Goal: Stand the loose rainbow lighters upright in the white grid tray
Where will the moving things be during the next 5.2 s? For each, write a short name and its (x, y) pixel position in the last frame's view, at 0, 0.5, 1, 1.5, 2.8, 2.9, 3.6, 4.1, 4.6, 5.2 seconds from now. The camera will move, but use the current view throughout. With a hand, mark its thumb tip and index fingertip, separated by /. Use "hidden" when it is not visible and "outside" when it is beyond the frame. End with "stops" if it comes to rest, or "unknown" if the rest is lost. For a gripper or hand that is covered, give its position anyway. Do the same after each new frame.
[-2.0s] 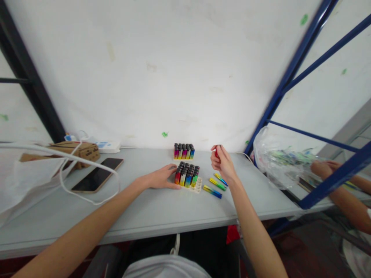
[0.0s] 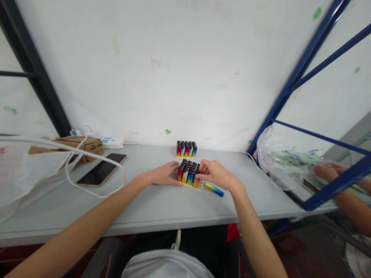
blue and yellow lighter: (226, 179) (226, 179) (226, 179) (222, 166) (217, 158) (216, 157) (210, 159) (207, 168) (204, 172) (204, 171)
right hand: (196, 177)/(201, 174) (197, 184)/(204, 181) (219, 171)/(222, 173) (217, 170)/(218, 168) unknown

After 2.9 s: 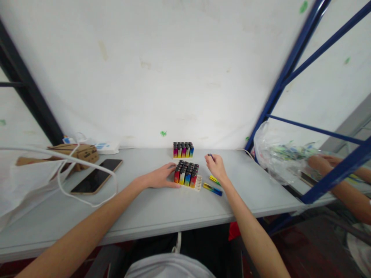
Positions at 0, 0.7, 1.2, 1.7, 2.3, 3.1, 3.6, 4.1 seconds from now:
blue and yellow lighter: (211, 157) (206, 158) (203, 168) (201, 172) stops
green and yellow lighter: (216, 181) (216, 181) (216, 181) (216, 181) (218, 181) (214, 156) (216, 155) (219, 155)
right hand: (203, 153)/(207, 164) (200, 157)/(202, 164) (201, 166)/(206, 173) (201, 176)/(203, 177) (218, 186)/(221, 184) (212, 150)/(211, 154) (208, 150)/(213, 161) (212, 150)/(216, 161)

